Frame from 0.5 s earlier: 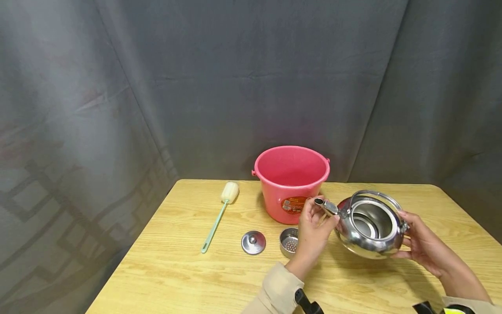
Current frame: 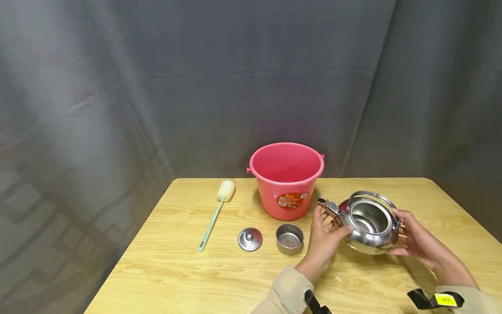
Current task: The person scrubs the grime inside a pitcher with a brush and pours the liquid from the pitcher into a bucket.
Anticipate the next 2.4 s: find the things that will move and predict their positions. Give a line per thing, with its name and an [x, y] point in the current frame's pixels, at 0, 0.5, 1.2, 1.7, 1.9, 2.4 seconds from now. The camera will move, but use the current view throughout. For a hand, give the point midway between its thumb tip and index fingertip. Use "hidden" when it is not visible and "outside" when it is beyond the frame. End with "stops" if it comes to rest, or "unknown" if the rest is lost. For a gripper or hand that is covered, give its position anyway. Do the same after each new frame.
stainless steel kettle: [369, 224] [366, 230] [370, 234] stops
left hand: [343, 216] [342, 222] [345, 224] [336, 219] [333, 213] [340, 213]
right hand: [399, 214] [395, 221] [396, 224] stops

